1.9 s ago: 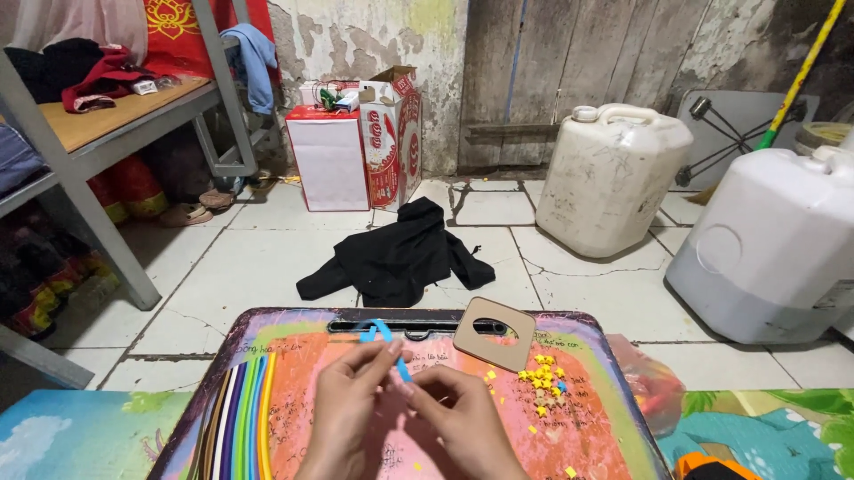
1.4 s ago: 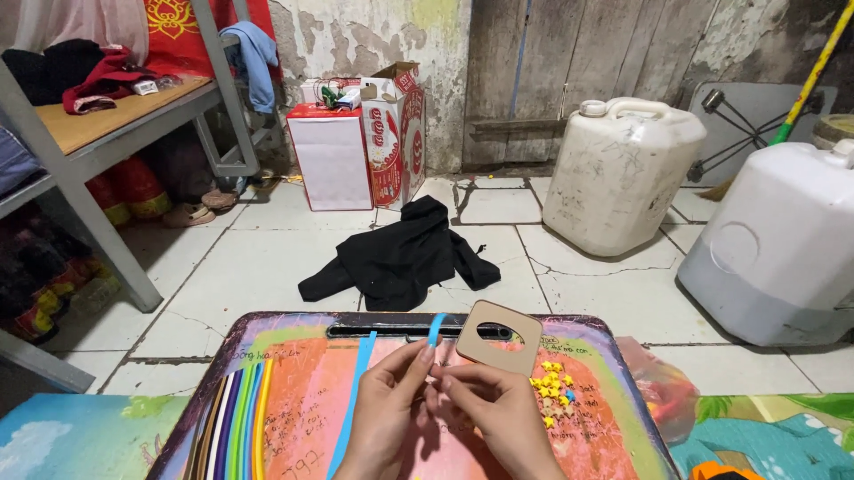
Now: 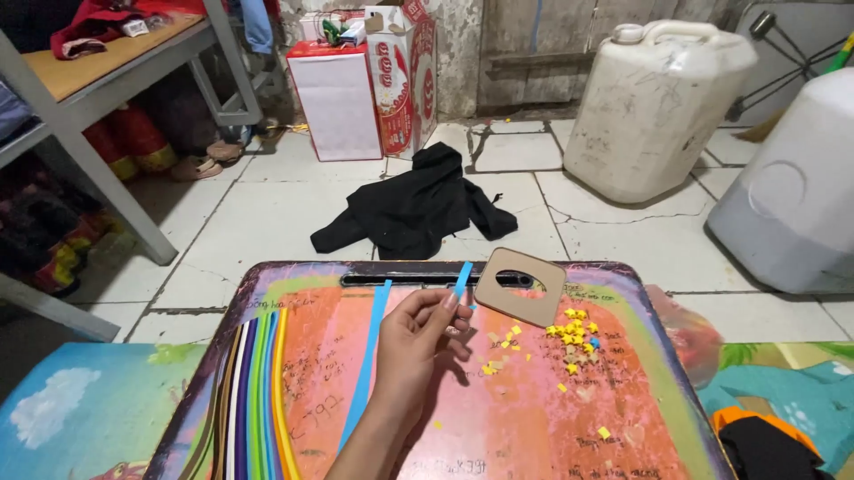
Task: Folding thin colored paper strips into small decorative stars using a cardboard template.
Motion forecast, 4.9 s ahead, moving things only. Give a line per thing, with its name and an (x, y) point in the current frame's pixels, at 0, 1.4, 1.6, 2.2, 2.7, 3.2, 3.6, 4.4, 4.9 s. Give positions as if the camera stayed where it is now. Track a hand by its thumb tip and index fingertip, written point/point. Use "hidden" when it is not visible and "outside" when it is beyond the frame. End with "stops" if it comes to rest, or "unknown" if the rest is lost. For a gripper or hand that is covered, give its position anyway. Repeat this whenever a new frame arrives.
light blue paper strip: (460, 284) (472, 289) (474, 287) (480, 298) (497, 298) (499, 298) (498, 299) (493, 293) (477, 303)
left hand: (449, 301)/(459, 301) (466, 309)/(471, 303) (468, 310)/(475, 310) (475, 315)/(484, 318) (486, 321)/(487, 320) (479, 318)/(477, 314) (472, 324)/(475, 298) (489, 331)/(488, 330) (460, 317)/(473, 320)
right hand: (834, 228)/(823, 203) (487, 312)/(485, 312) (481, 318)/(478, 312) (503, 298)/(480, 306) (501, 305)/(491, 310) (493, 312)/(493, 316) (499, 311)/(493, 314) (492, 313)/(488, 313) (486, 330)/(484, 311)

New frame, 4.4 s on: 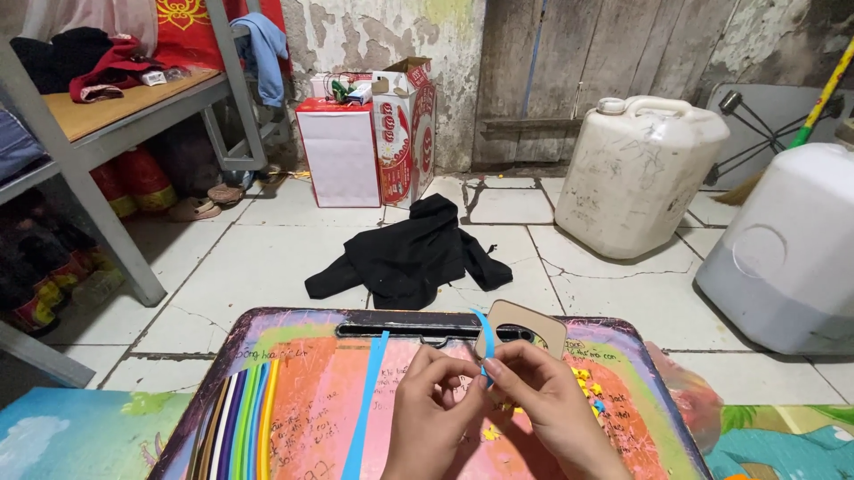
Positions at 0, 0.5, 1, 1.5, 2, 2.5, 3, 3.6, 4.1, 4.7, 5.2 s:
light blue paper strip: (488, 347) (473, 357) (465, 351) (471, 350) (455, 356) (457, 363) (457, 355) (455, 355) (455, 358) (470, 361) (466, 358)
left hand: (485, 386)/(484, 386) (456, 371)/(468, 375) (454, 365)/(458, 380) (468, 372)/(473, 373) (453, 361)/(455, 366) (458, 366)/(460, 379) (460, 375)/(462, 377) (455, 374)/(457, 378) (455, 373)/(455, 380) (463, 383)/(465, 388) (465, 385)/(466, 393)
right hand: (488, 368)/(483, 367) (482, 386)/(479, 365) (479, 380)/(484, 378) (485, 369)/(476, 375) (477, 378)/(470, 386) (485, 383)/(474, 390) (477, 386)/(475, 374) (470, 389)/(465, 390) (472, 393)/(466, 394) (484, 383)/(475, 384) (478, 381)/(473, 377)

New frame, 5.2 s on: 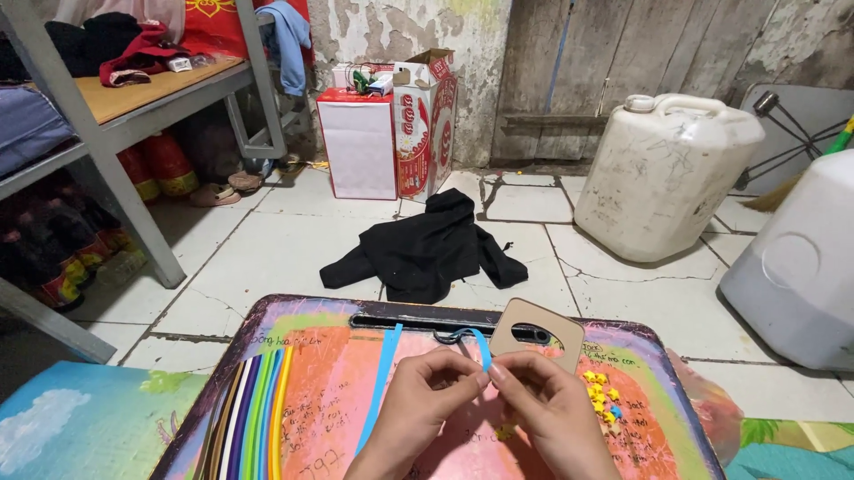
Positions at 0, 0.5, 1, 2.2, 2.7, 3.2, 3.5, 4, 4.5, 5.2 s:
light blue paper strip: (484, 353) (476, 351) (478, 355) (491, 354) (491, 359) (507, 339) (497, 345) (491, 333) (496, 342) (502, 344)
left hand: (482, 380)/(483, 388) (475, 364)/(476, 371) (476, 364)/(477, 367) (491, 392)/(498, 361) (494, 391)/(502, 367) (485, 412)/(486, 397) (466, 374)/(468, 364) (489, 338)/(489, 354) (493, 341)/(490, 348) (505, 380)/(515, 353)
right hand: (495, 378)/(490, 373) (491, 383)/(484, 380) (495, 378)/(487, 373) (504, 368)/(494, 369) (508, 367)/(495, 368) (524, 357)/(513, 355) (516, 364)/(509, 357) stops

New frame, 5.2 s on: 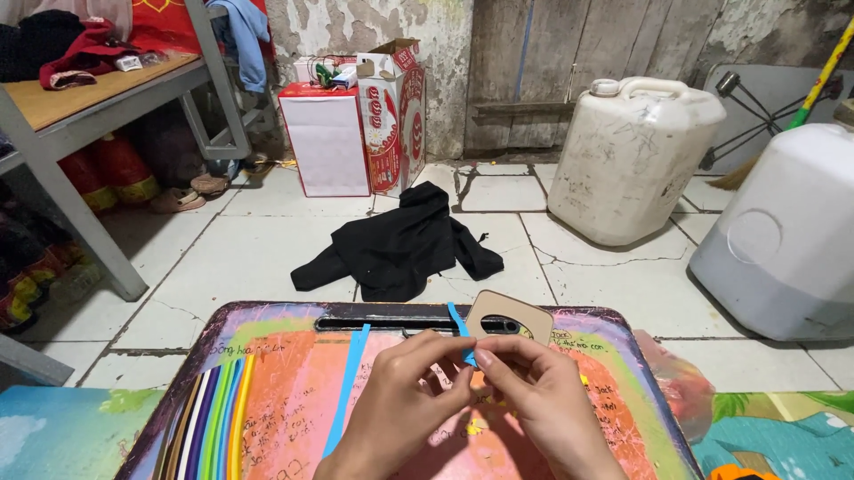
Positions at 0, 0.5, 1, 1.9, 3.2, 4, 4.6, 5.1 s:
light blue paper strip: (466, 340) (465, 340) (490, 355) (481, 340) (461, 343) (459, 346) (471, 338) (473, 339)
left hand: (468, 378)/(478, 349) (466, 377)/(477, 349) (486, 397)/(501, 367) (477, 386)/(475, 335) (456, 349)/(458, 363) (457, 353)/(456, 366) (460, 368)/(465, 370) (466, 367)/(468, 373)
right hand: (483, 362)/(474, 355) (485, 360)/(478, 350) (502, 349)/(485, 351) (491, 361)/(482, 359) (476, 370)/(469, 364) (475, 375)/(468, 368) (483, 367)/(473, 363) (487, 359)/(477, 358)

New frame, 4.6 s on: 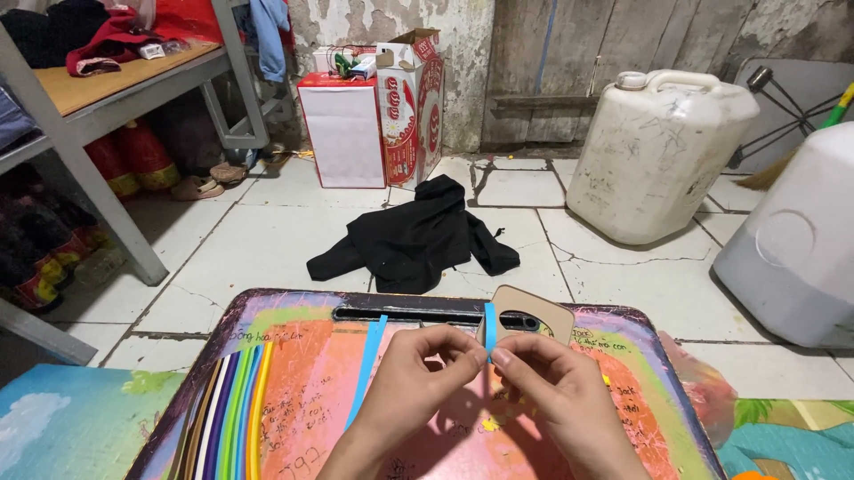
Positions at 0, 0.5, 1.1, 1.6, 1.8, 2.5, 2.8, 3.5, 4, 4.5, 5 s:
light blue paper strip: (490, 332) (491, 333) (494, 330) (490, 328) (491, 326) (485, 329) (494, 322) (514, 355) (510, 370) (499, 386) (539, 369)
left hand: (479, 362)/(483, 364) (485, 361)/(487, 367) (483, 360)/(487, 365) (477, 343)/(486, 349) (484, 346)/(491, 351) (486, 353)/(491, 355) (482, 348)/(489, 353) (509, 351)/(503, 363) (502, 352)/(501, 360) (489, 348)/(486, 357) (487, 369)/(492, 372)
right hand: (501, 362)/(490, 357) (505, 354)/(494, 352) (505, 351)/(490, 354) (512, 352)/(495, 341) (511, 351)/(495, 340) (525, 336)/(499, 344) (519, 342)/(504, 338) (528, 349)/(514, 344) (538, 346)/(520, 327) (509, 376)/(503, 354) (517, 376)/(507, 353)

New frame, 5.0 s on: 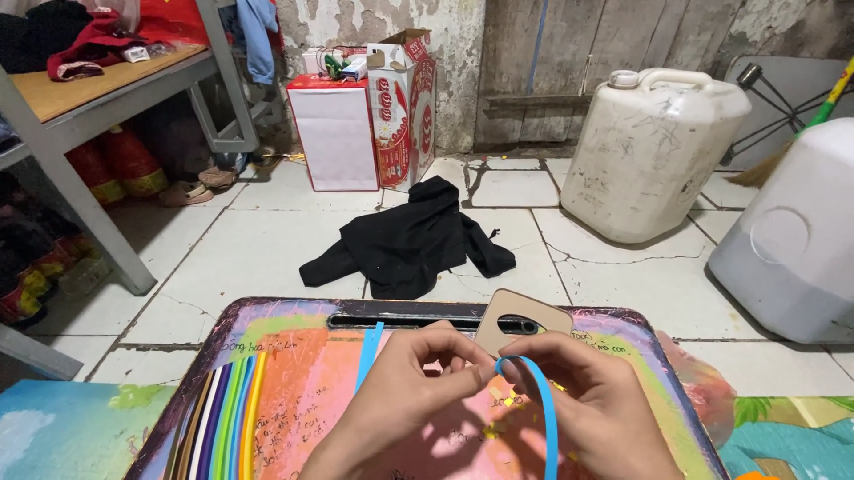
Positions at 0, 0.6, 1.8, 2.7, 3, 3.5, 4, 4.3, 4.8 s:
light blue paper strip: (536, 377) (522, 330) (504, 403) (540, 387) (554, 382) (522, 328) (523, 313) (516, 318) (512, 310)
left hand: (483, 379)/(488, 381) (501, 380)/(492, 386) (477, 357)/(482, 375) (487, 363)/(488, 373) (493, 373)/(495, 384) (508, 382)/(504, 389) (508, 383)/(499, 394) (504, 378)/(497, 390) (472, 342)/(484, 388)
right hand: (514, 385)/(503, 360) (520, 369)/(514, 353) (501, 398)/(496, 364) (515, 392)/(509, 343) (508, 380)/(507, 367) (537, 348)/(511, 364) (517, 369)/(507, 372) (520, 373)/(507, 377) (515, 363)/(503, 361)

